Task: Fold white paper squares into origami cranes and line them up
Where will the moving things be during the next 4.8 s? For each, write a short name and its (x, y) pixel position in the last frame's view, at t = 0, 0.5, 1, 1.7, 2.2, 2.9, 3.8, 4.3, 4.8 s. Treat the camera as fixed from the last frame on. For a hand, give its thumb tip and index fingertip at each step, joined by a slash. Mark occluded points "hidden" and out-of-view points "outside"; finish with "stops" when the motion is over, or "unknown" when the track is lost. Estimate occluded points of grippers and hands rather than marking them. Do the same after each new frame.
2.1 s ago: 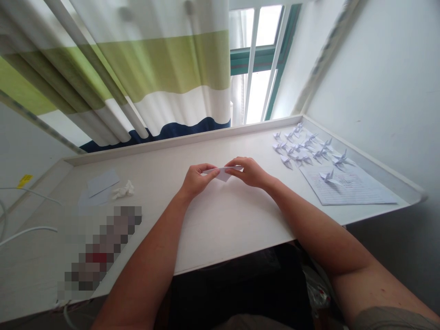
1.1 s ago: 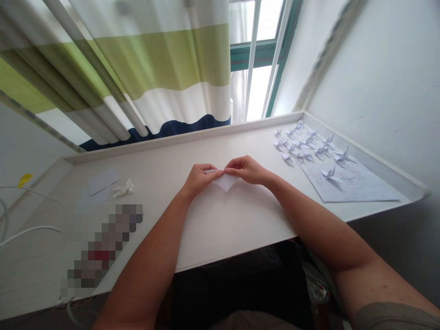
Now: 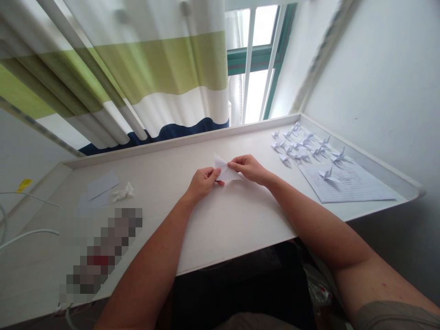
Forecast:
white origami paper square: (226, 171) (229, 175) (235, 181) (228, 171) (218, 177) (212, 173) (224, 170) (225, 169) (220, 164)
left hand: (224, 168)/(220, 180) (227, 172)/(221, 181) (233, 178)/(228, 187) (226, 170)/(223, 179) (217, 159)/(216, 171) (203, 152)/(207, 166) (225, 170)/(221, 176) (222, 166)/(220, 178) (218, 163)/(216, 173)
right hand: (225, 165)/(230, 172) (225, 164)/(228, 170) (227, 160)/(228, 166) (226, 164)/(231, 172) (220, 173)/(226, 179) (218, 172)/(227, 180) (227, 164)/(234, 173) (227, 162)/(236, 172) (222, 170)/(225, 157)

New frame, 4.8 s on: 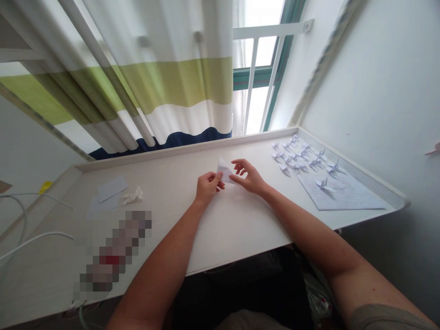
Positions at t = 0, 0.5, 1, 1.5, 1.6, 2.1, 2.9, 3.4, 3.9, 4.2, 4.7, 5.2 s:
white origami paper square: (225, 171) (221, 172) (230, 168) (228, 174) (227, 174) (227, 181) (229, 175) stops
left hand: (225, 171)/(221, 180) (231, 176)/(217, 187) (226, 175)/(219, 177) (226, 175)/(222, 172) (226, 176)/(223, 173) (221, 174)/(221, 173) (219, 175)/(225, 174) (229, 179)/(222, 161) (230, 179)/(225, 167) (229, 178)/(223, 169) (229, 178)/(223, 165) (228, 175)/(221, 163)
right hand: (228, 177)/(230, 165) (228, 180)/(227, 178) (239, 162)/(241, 168) (231, 172)/(232, 173) (232, 173)/(232, 173) (237, 171)/(235, 173) (241, 161)/(235, 167) (236, 173)/(236, 167) (234, 171)/(232, 166) (233, 171)/(231, 166) (234, 169)/(235, 160) (233, 168)/(235, 160)

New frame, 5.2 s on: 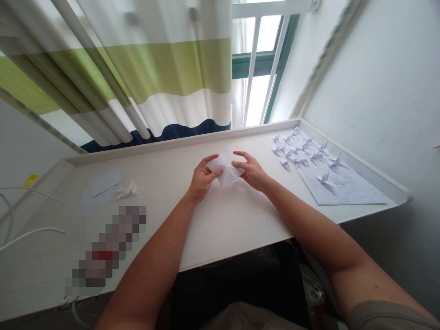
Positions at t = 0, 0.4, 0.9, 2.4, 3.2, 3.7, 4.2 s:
left hand: (225, 169)/(218, 156) (223, 168)/(218, 160) (222, 167)/(218, 161) (219, 163)/(211, 158) (223, 167)/(218, 159) (222, 165)/(219, 163) (223, 167)/(221, 165)
right hand: (230, 161)/(233, 153) (229, 164)/(229, 162) stops

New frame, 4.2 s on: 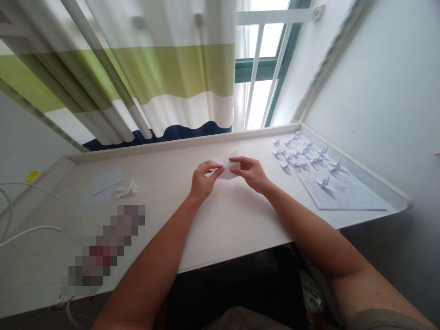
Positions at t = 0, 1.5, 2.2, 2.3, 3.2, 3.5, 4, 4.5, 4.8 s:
white origami paper square: (226, 167) (223, 168) (223, 173) (225, 175) (225, 178) (225, 175) (225, 176) (228, 175) (229, 175)
left hand: (224, 169)/(222, 166) (226, 168)/(224, 165) (227, 170)/(224, 170) (227, 170)/(225, 171) (224, 174)/(227, 177) (225, 174)/(227, 177) (224, 169)/(223, 171) (229, 171)/(228, 171) (231, 173)/(229, 171)
right hand: (230, 169)/(228, 161) (227, 169)/(227, 165) (227, 169)/(225, 170) (228, 170)/(226, 171) (228, 175)/(224, 177) (226, 174)/(224, 178) (224, 173)/(224, 171) (225, 170)/(229, 169) (225, 170)/(232, 172)

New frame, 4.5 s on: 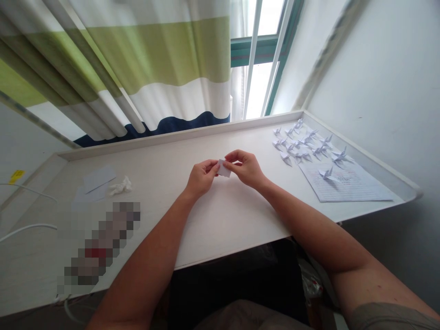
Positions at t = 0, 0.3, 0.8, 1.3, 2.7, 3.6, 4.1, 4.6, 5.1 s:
white origami paper square: (224, 169) (225, 168) (223, 168) (227, 169) (224, 164) (226, 168) (221, 159) (223, 163) (226, 171)
left hand: (225, 164)/(224, 164) (227, 166)/(225, 164) (223, 161)/(223, 165) (229, 167)/(225, 169) (229, 163)/(227, 170) (232, 166)/(230, 176) (223, 157)/(224, 168) (228, 162)/(227, 171) (235, 170)/(230, 180)
right hand: (221, 163)/(226, 162) (220, 163)/(228, 165) (222, 164)/(230, 164) (223, 161)/(225, 163) (223, 158)/(227, 162) (222, 159)/(228, 166) (225, 154)/(232, 167) (224, 158)/(231, 171) (221, 163)/(229, 171)

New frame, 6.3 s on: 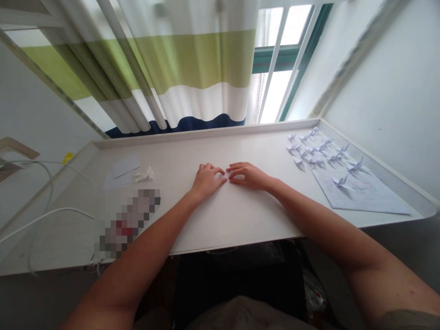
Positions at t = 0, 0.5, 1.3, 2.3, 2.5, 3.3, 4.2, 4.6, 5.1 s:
left hand: (225, 179)/(224, 175) (221, 181)/(226, 183) (226, 188)/(227, 185) stops

